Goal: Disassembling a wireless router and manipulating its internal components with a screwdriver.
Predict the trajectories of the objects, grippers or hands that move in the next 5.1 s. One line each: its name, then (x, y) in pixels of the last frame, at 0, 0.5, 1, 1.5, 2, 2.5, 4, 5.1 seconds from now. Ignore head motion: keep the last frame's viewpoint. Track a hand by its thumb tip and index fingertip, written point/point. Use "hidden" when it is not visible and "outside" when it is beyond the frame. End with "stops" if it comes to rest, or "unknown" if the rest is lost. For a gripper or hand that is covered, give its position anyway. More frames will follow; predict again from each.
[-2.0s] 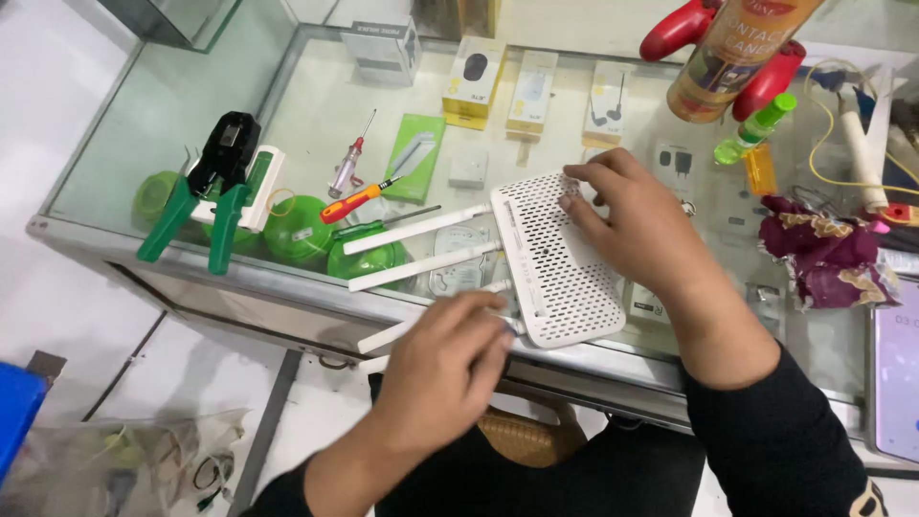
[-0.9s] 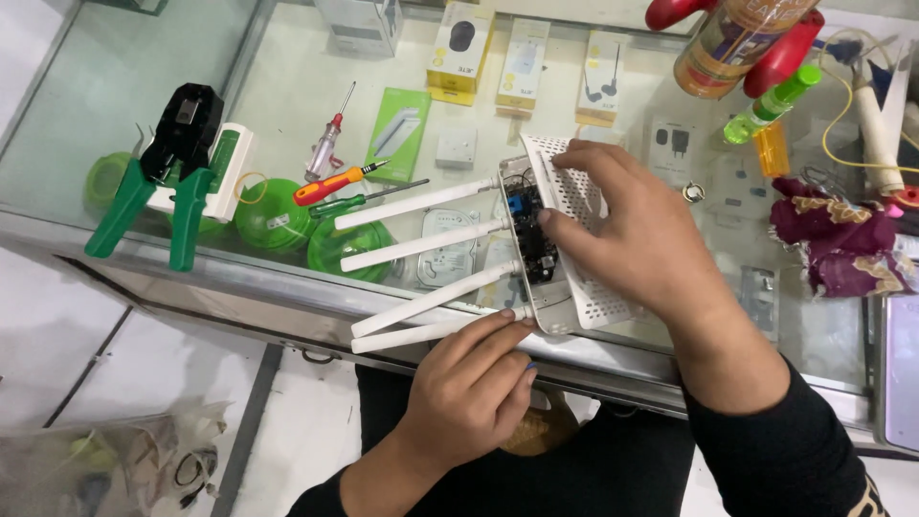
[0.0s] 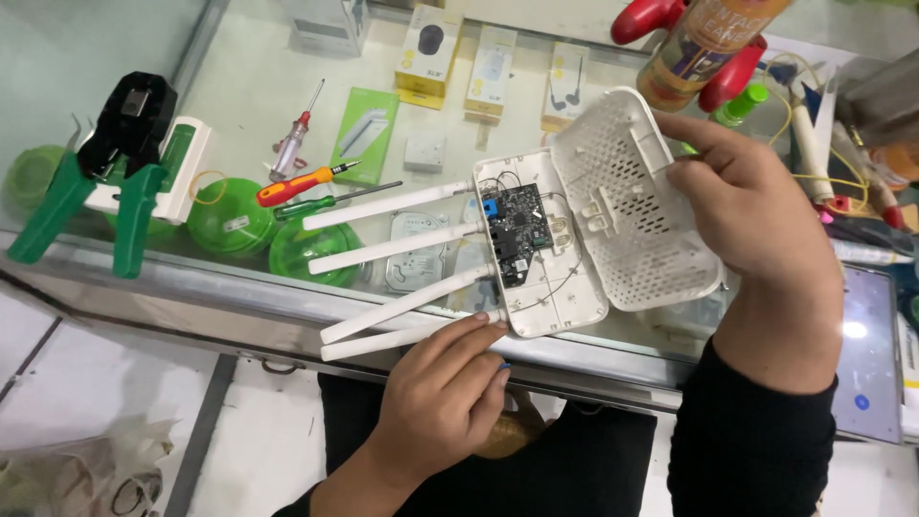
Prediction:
white router base with antennas and circuit board: (537, 244) (549, 250) (549, 250) (549, 250) (541, 246) (589, 240) (631, 255) (515, 305)
white perforated router cover: (632, 204) (669, 105) (636, 102) (615, 85) outside (292, 8) (381, 58) (381, 58)
blue plastic pry pick: (505, 365) (429, 242) (452, 110) stops
left hand: (504, 366)/(499, 363) (419, 251)/(426, 216) (447, 96)/(454, 104) (526, 121)/(537, 98) (263, 16)/outside (231, 14)/outside (523, 346)/(516, 328) (436, 244)/(451, 246)
right hand: (680, 171)/(643, 122) (753, 114)/(746, 45) (714, 117)/(726, 46) (674, 109)/(689, 47) (552, 196)/(527, 155) (607, 203)/(583, 151) (674, 124)/(666, 99) (610, 183)/(617, 178)

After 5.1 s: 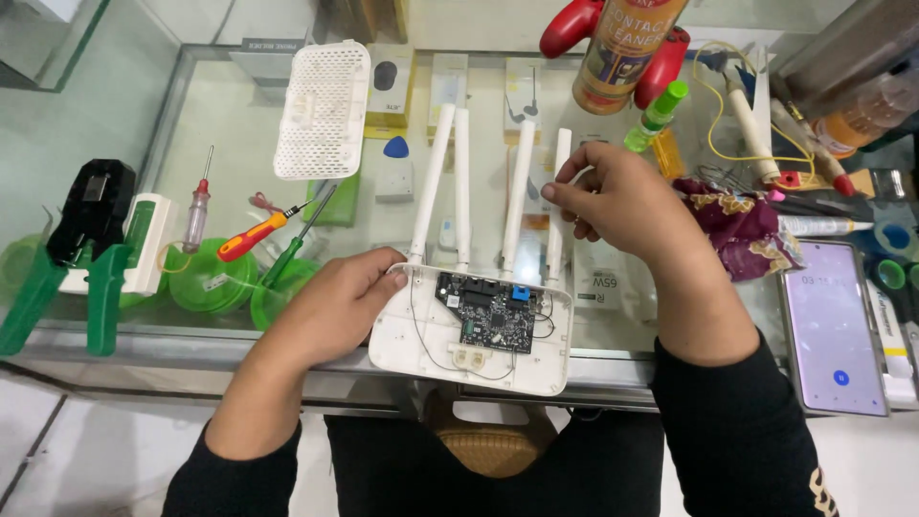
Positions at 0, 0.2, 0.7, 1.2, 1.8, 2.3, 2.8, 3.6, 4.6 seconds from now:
white router base with antennas and circuit board: (472, 327) (475, 324) (486, 317) (481, 308) (488, 297) stops
left hand: (395, 277)/(413, 276) (393, 285)/(409, 280) (408, 275)/(400, 262) (429, 200)/(405, 199) (430, 191)/(406, 185) (433, 189)/(427, 196) (416, 178)/(425, 184) (433, 197)/(399, 226) (338, 236)/(347, 225)
right hand: (551, 196)/(559, 189) (544, 201)/(563, 178) (542, 200)/(552, 163) (528, 214)/(505, 193) (536, 203)/(498, 187) (534, 204)/(494, 173) (531, 206)/(505, 161) (531, 196)/(548, 152) (533, 200)/(546, 165)

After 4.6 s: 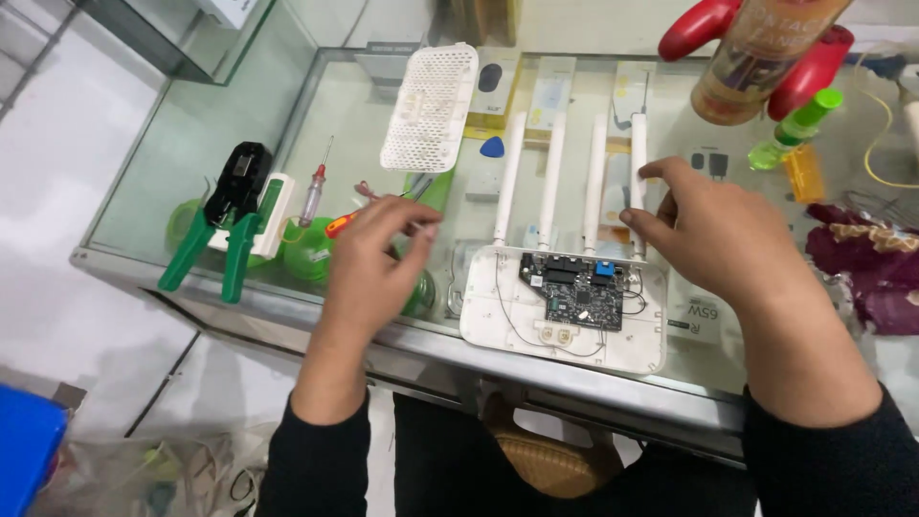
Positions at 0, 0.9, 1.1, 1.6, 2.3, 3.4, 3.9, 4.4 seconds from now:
white router base with antennas and circuit board: (564, 307) (540, 299) (560, 307) (562, 321) stops
red and orange screwdriver: (342, 224) (423, 214) (444, 211) (549, 213) (545, 219) (539, 246) (546, 241) (550, 244)
right hand: (629, 215)/(648, 178) (627, 213)/(643, 181) (637, 212)/(640, 172) (551, 260)/(559, 246) (541, 265)/(554, 259) (545, 274)/(547, 284) (555, 269)/(558, 271) (556, 275)/(551, 273)

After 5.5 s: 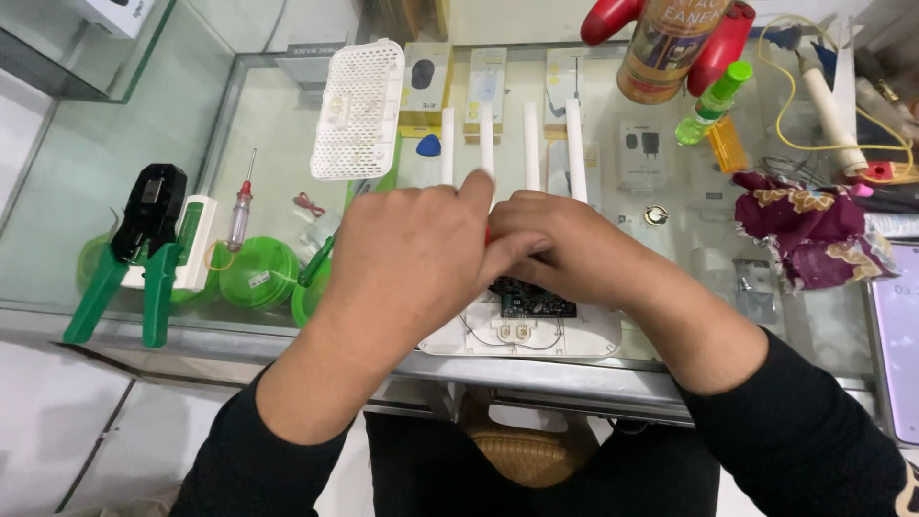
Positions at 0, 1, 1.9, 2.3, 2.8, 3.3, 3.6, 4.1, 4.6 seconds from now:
white router base with antennas and circuit board: (523, 306) (520, 307) (504, 305) (503, 305) (522, 300) (522, 300) (523, 297) (522, 298) (519, 304)
red and orange screwdriver: (490, 233) (474, 231) (395, 211) (393, 213) (391, 213) (372, 176) (329, 49) (385, 85) (420, 103)
left hand: (529, 242)/(464, 224) (507, 235)/(456, 209) (375, 182)/(379, 198) (370, 186)/(379, 195) (368, 189)/(376, 196) (338, 155)/(351, 164) (276, 31)/(314, 55) (341, 51)/(356, 83) (388, 67)/(409, 89)
right hand: (493, 265)/(494, 259) (495, 257)/(486, 259) (486, 271)/(501, 260) (494, 260)/(496, 257) (671, 205)/(676, 203) (617, 191)/(609, 184) (597, 223)/(588, 214) (593, 233)/(576, 219) (594, 241)/(574, 238)

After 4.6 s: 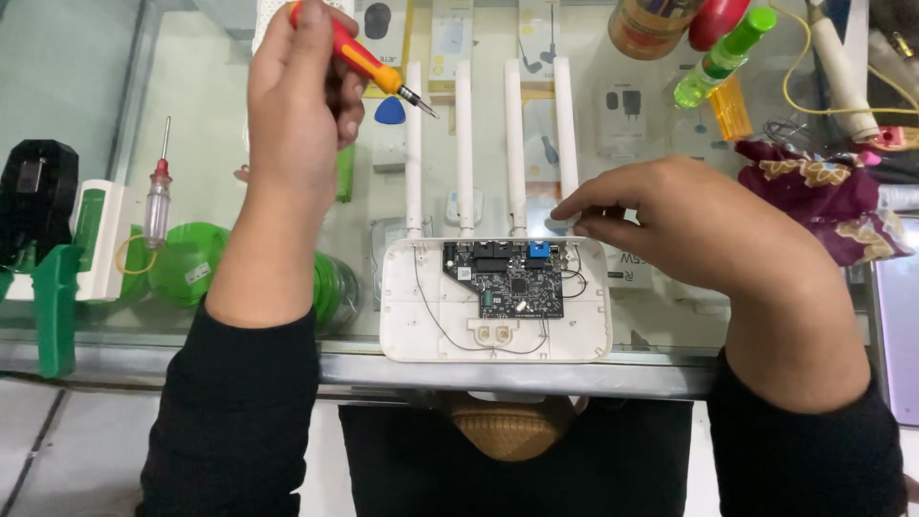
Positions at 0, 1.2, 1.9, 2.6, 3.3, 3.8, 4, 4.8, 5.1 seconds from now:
white router base with antennas and circuit board: (497, 299) (497, 300) (496, 307) (529, 331) (521, 318) (526, 324) (526, 324) (521, 322) (516, 321)
red and orange screwdriver: (366, 63) (564, 195) (570, 229) (565, 210) (545, 213) (571, 216) (582, 217) (575, 229) (568, 221)
left hand: (319, 13)/(351, 44) (580, 207)/(585, 188) (562, 240)/(600, 211) (578, 225)/(576, 199) (566, 217)/(511, 204) (587, 237)/(588, 210) (612, 235)/(562, 214) (594, 230)/(607, 226) (609, 243)/(647, 231)
right hand: (582, 229)/(557, 224) (559, 251)/(554, 240) (547, 266)/(542, 252) (560, 245)/(569, 219) (553, 221)/(575, 212) (562, 223)/(555, 212) (575, 221)/(573, 223) (576, 220)/(583, 220) (569, 224)/(561, 213)

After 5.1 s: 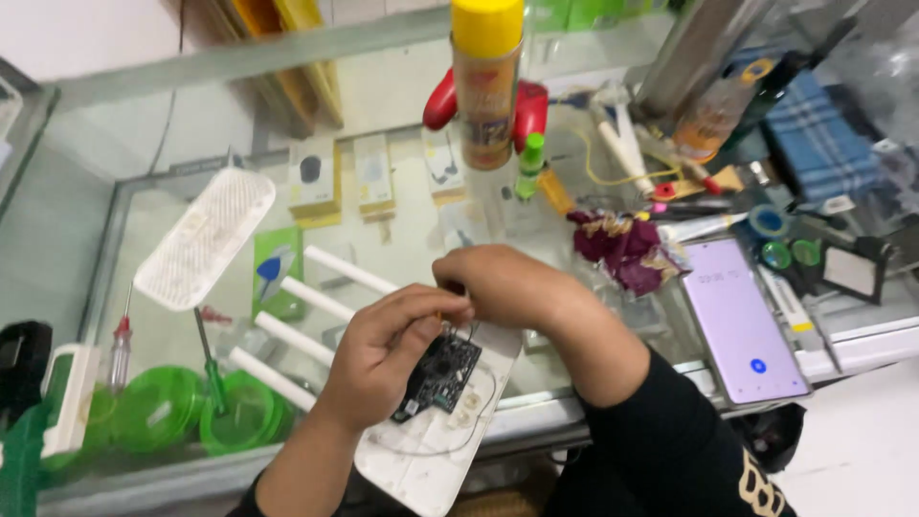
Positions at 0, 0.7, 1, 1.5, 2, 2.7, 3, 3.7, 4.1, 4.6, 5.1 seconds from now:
white router base with antennas and circuit board: (437, 398) (437, 391) (447, 371) (446, 359) (470, 338) (441, 393) (448, 393) (448, 392) (443, 384) (439, 402) (415, 414)
red and orange screwdriver: (411, 308) (409, 298) (433, 320) (440, 319) (427, 313) (417, 310) (428, 305) (403, 307) (310, 309) (320, 433) (313, 430)
left hand: (433, 318)/(463, 304) (426, 291)/(439, 293) (429, 301)/(451, 308) (435, 312)/(451, 307) (422, 301)/(441, 290) (442, 315)/(443, 296) (439, 305)/(451, 285) (442, 299)/(410, 295) (272, 282)/(287, 267) (336, 419)/(346, 403) (329, 428)/(344, 411)
right hand: (455, 307)/(448, 299) (445, 310)/(449, 306) (448, 307)/(446, 300) (446, 303)/(442, 299) (451, 305)/(445, 298) (449, 302)/(432, 296) (451, 298)/(447, 290) (456, 298)/(453, 294) (457, 299)/(445, 280) (446, 342)/(442, 335) (442, 341)/(444, 337)

